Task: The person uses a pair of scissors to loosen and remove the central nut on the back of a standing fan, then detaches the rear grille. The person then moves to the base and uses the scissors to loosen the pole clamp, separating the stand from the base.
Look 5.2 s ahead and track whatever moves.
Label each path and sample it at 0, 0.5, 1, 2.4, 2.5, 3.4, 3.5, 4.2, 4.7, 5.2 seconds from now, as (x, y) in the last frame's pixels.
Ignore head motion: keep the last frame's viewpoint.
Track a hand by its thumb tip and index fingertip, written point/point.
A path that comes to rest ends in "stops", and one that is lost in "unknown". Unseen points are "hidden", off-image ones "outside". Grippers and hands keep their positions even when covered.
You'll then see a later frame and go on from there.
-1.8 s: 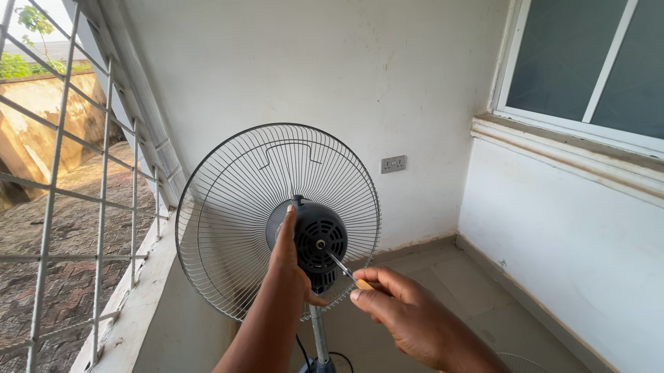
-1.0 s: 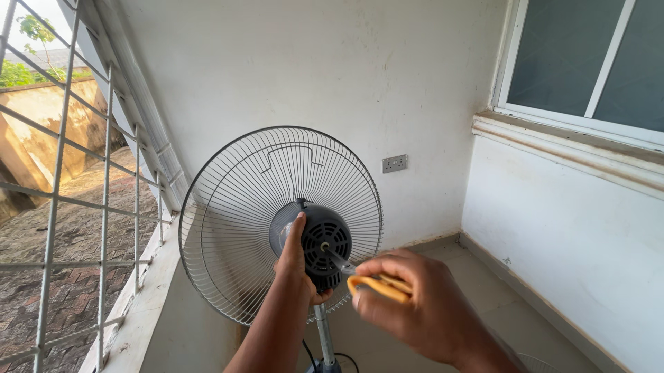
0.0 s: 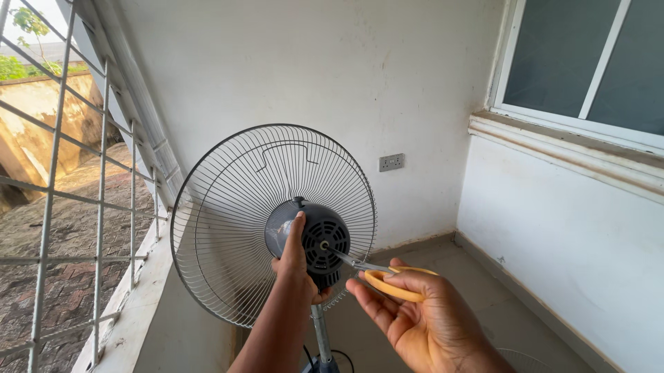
orange-handled scissors: (382, 275) (370, 273) (359, 295) (347, 267) (352, 271) (375, 284) (374, 284) (358, 268) (359, 266) (377, 295)
left hand: (303, 216)/(281, 260) (301, 216)/(274, 258) (299, 218)/(275, 261) (299, 220)/(272, 260) (301, 221)/(273, 262) (297, 221)/(273, 263) (297, 221)/(272, 265) (304, 216)/(309, 250) (300, 215)/(284, 257) (294, 216)/(299, 248)
right hand: (392, 268)/(391, 266) (374, 298)/(360, 254) (389, 325)/(329, 284) (413, 321)/(352, 279) (413, 315)/(342, 288) (396, 313)/(352, 279) (385, 311)/(350, 277) (413, 301)/(354, 288) (403, 311)/(361, 284) (392, 291)/(372, 273)

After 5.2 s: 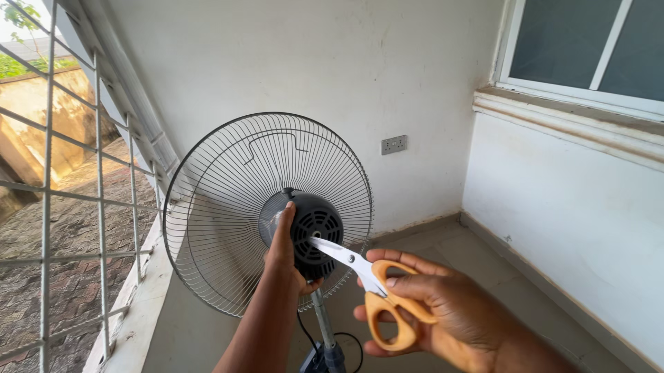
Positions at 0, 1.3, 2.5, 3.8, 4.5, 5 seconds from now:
orange-handled scissors: (373, 282) (363, 288) (363, 283) (366, 256) (383, 269) (378, 254)
left hand: (289, 208)/(297, 239) (289, 209)/(302, 239) (291, 210)/(301, 242) (297, 211)/(281, 256) (298, 210)/(280, 257) (298, 212)/(275, 258)
right hand: (387, 277)/(368, 260) (390, 284)/(373, 277) (369, 298)/(351, 291) (396, 279)/(364, 251) (387, 264)/(386, 255) (390, 278)/(358, 254)

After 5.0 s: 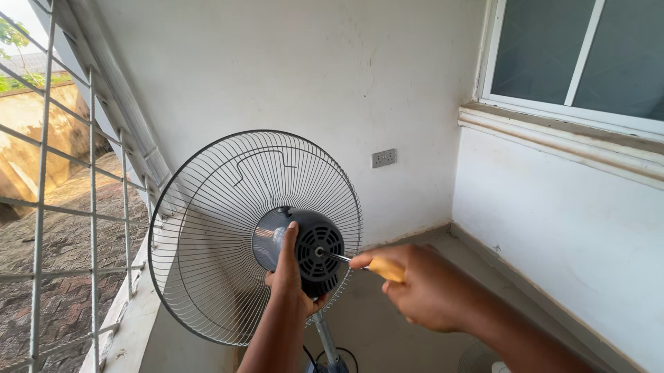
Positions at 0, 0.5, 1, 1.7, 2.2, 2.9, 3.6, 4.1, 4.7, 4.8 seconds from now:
orange-handled scissors: (376, 266) (363, 277) (369, 281) (370, 269) (375, 263) (395, 284) (373, 299) (367, 289) (369, 272) (368, 272)
left hand: (295, 225)/(272, 272) (296, 225)/(278, 271) (296, 225)/(277, 270) (294, 223)/(278, 268) (294, 222)/(280, 266) (282, 222)/(275, 267) (280, 226)/(299, 253) (283, 224)/(296, 255) (284, 220)/(298, 248) (287, 220)/(297, 249)
right hand: (387, 291)/(355, 267) (385, 298)/(349, 280) (357, 312)/(331, 279) (350, 277)/(357, 266) (360, 259)/(360, 262) (412, 257)/(381, 272) (392, 283)/(364, 286) (379, 262)/(353, 276) (362, 269)/(353, 263) (364, 266)/(354, 262)

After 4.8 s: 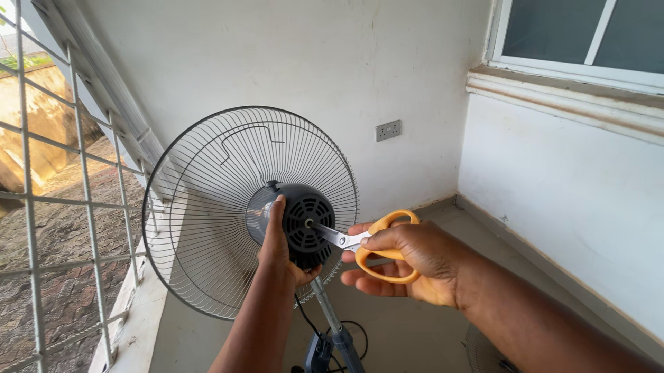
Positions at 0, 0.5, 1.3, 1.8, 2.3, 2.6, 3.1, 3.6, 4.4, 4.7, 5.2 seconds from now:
orange-handled scissors: (368, 243) (364, 239) (367, 252) (379, 267) (374, 278) (384, 274) (344, 242) (376, 279) (397, 295) stops
standing fan with wire grille: (290, 219) (287, 218) (291, 221) (299, 218) (301, 218) (304, 220) (301, 220) (302, 220) (311, 219) (310, 221) (306, 222)
left hand: (282, 196)/(295, 226) (280, 199)/(292, 231) (286, 201)/(272, 249) (292, 197)/(281, 241) (296, 197)/(282, 242) (298, 199)/(284, 241) (298, 201)/(279, 246) (293, 201)/(276, 252) (338, 215)/(279, 192) (316, 191)/(263, 183) (303, 178)/(296, 187)
right hand: (364, 237)/(353, 235) (372, 262)/(350, 243) (368, 259)/(362, 251) (366, 256)/(353, 265) (367, 282)/(358, 244) (387, 293)/(360, 238) (396, 286)/(348, 239) (376, 278)/(361, 256) (395, 289)/(392, 276) (396, 297)/(396, 276) (396, 287)/(379, 284)

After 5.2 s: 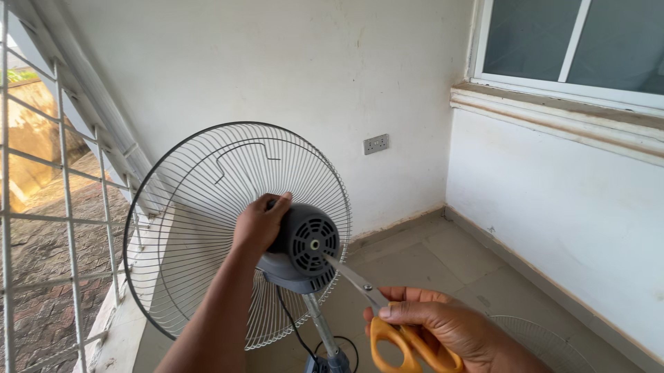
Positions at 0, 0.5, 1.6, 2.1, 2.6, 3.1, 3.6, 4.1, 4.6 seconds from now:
orange-handled scissors: (386, 316) (372, 311) (354, 304) (350, 299) (354, 284) (356, 279) (358, 282) (355, 288) (350, 290)
standing fan with wire grille: (296, 238) (282, 238) (286, 232) stops
left hand: (292, 194)/(285, 203) (276, 198)/(271, 205) (276, 190)/(273, 197) stops
right hand: (385, 305)/(369, 302) (364, 324)/(364, 280) (358, 320)/(352, 299) (351, 314)/(351, 289) (350, 299)/(355, 270) (353, 288)/(354, 258) (355, 292)/(355, 259) (345, 293)/(350, 265) (344, 306)/(348, 264)

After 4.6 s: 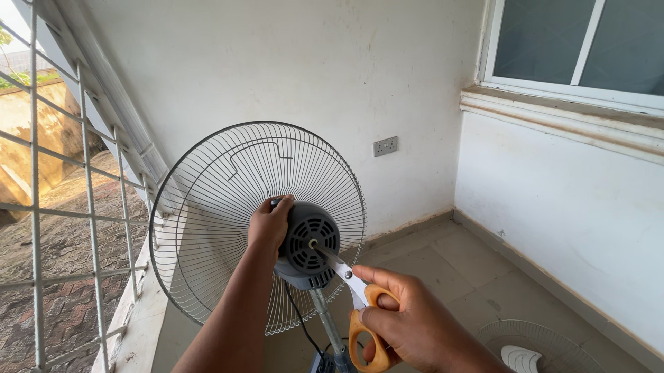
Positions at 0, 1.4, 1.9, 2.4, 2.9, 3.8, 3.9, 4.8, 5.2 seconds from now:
orange-handled scissors: (363, 296) (364, 279) (372, 298) (372, 296) (368, 295) (344, 262) (347, 265) (376, 290) (368, 289)
right hand: (357, 312)/(361, 270) (399, 312)/(374, 280) (375, 313)/(362, 279) (372, 304)/(363, 280) (367, 301)/(363, 276) (392, 292)/(345, 258) (387, 292)/(345, 259) (375, 298)/(366, 262) (365, 276)/(364, 273)

